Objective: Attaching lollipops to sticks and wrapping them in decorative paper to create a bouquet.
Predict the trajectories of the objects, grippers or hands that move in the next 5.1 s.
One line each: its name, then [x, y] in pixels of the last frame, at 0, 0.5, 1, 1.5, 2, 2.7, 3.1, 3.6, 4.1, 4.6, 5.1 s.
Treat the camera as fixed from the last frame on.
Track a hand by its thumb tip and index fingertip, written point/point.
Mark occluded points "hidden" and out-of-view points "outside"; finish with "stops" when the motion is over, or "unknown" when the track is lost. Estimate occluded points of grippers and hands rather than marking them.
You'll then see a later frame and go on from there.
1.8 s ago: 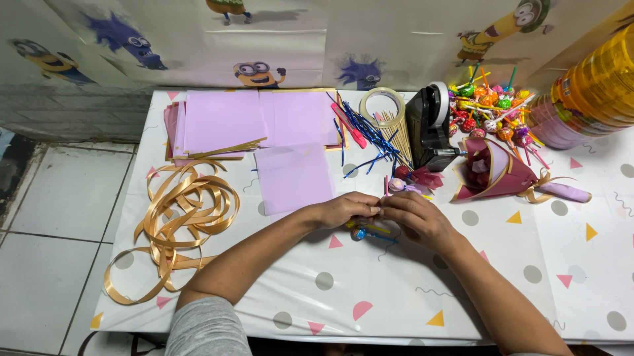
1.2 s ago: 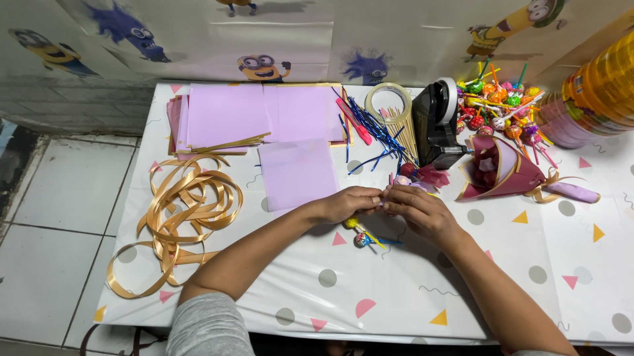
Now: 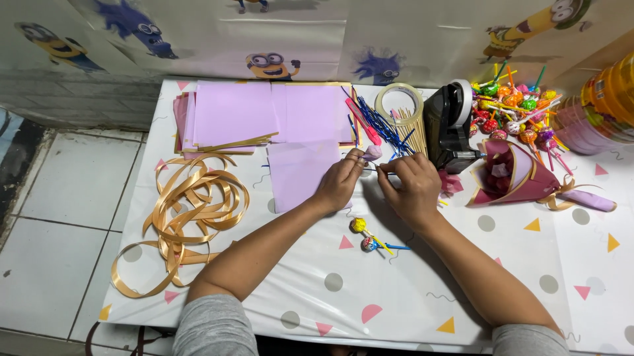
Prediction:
lollipop wrapped in lilac paper: [371, 153] [374, 154] [372, 153] [351, 138] [346, 138] [360, 144] [360, 147] [361, 151] [378, 170] [364, 154] [357, 145]
blue twist tie: hidden hidden hidden hidden hidden [355, 150] [355, 154] [354, 154] [371, 164] [352, 150] [351, 152]
blue twist tie: [371, 169] [370, 172] [363, 158] [415, 149] hidden hidden hidden hidden hidden hidden hidden
left hand: [361, 160]/[367, 162] [367, 161]/[370, 163] [359, 157]/[365, 167] [344, 147]/[350, 156] [341, 145]/[347, 149] [350, 151]/[356, 154] [347, 151]/[354, 146] [349, 149]/[354, 166] [368, 170]/[366, 181] [353, 150]/[355, 168] [348, 145]/[355, 157]
right hand: [380, 167]/[384, 170] [378, 167]/[384, 174] [374, 171]/[381, 169] [404, 143]/[411, 146] [359, 145]/[364, 142] [366, 165]/[369, 165] [368, 168]/[370, 168] [369, 161]/[370, 160] [382, 155]/[385, 158] [367, 159]/[368, 159] [363, 155]/[363, 157]

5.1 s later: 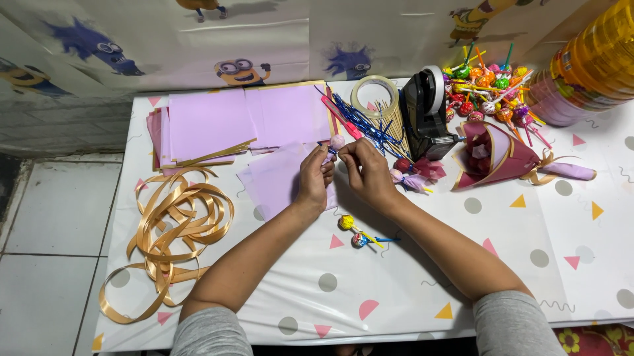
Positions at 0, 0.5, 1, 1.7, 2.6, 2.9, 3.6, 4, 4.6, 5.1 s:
lollipop wrapped in lilac paper: [337, 143] [355, 162] [357, 173] [363, 169] [352, 163] [348, 159] [347, 145] [343, 143] [342, 141] [347, 141]
blue twist tie: [331, 151] [340, 156] [347, 163] [354, 164] hidden hidden [342, 150] [338, 148] [338, 147] [343, 149]
left hand: [327, 144]/[335, 156] [344, 158]/[349, 173] [348, 164]/[353, 180] [357, 171]/[352, 172] [348, 159]/[359, 160] [349, 159]/[353, 150] [338, 153]/[337, 145] [336, 153]/[334, 147] [337, 152]/[333, 147] [341, 150]/[337, 144]
right hand: [343, 153]/[344, 155] [354, 154]/[355, 161] [357, 163]/[359, 168] [363, 156]/[359, 161] [352, 162]/[358, 164] [355, 164]/[356, 165] [359, 162]/[344, 156] [351, 157]/[341, 150] [348, 154]/[344, 150] [354, 152]/[349, 153]

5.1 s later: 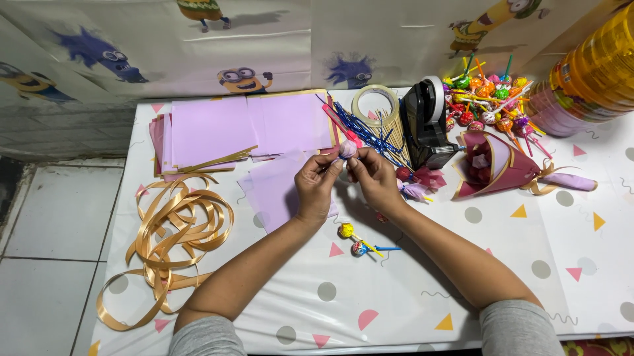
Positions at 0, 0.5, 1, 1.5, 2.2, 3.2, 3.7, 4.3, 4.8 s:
right hand: [354, 161]/[350, 162] [348, 157]/[348, 158] [353, 158]/[350, 157] [346, 165]/[348, 162] [348, 161]/[348, 162] [351, 158]/[346, 160] [351, 158]/[350, 161] [341, 165]/[346, 167] [343, 165]/[349, 161]

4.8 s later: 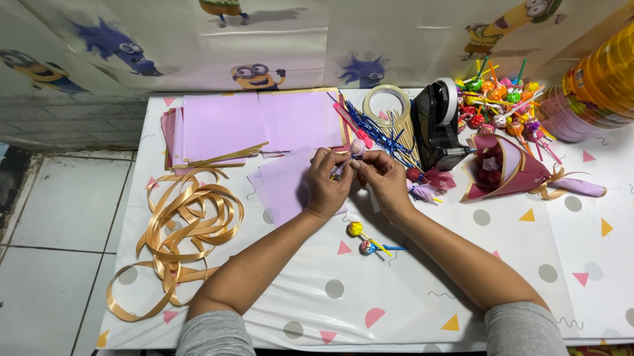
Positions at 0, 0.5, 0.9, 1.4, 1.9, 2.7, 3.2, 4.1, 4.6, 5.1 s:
lollipop wrapped in lilac paper: [357, 148] [357, 151] [360, 149] [365, 165] [356, 149] [365, 159] [358, 147] [387, 144] [407, 185] [407, 178]
blue twist tie: [356, 157] [355, 160] [360, 157] [361, 172] [359, 156] [362, 168] [359, 157] [386, 152] [414, 185] [413, 181]
left hand: [346, 162]/[347, 160] [351, 163]/[346, 162] [364, 166]/[353, 156] [363, 168]/[360, 157] [355, 159]/[350, 152] [358, 162]/[357, 156] [356, 158]/[352, 151] [368, 175]/[360, 158] [377, 183]/[376, 177] [375, 182]/[375, 179]
right hand: [354, 163]/[360, 159] [361, 160]/[361, 161] [368, 158]/[367, 162] [367, 170]/[364, 171] [369, 157]/[370, 153] [370, 171]/[366, 173] [364, 160]/[366, 160] [389, 156]/[388, 148] [422, 210]/[431, 201] [426, 213]/[433, 200]

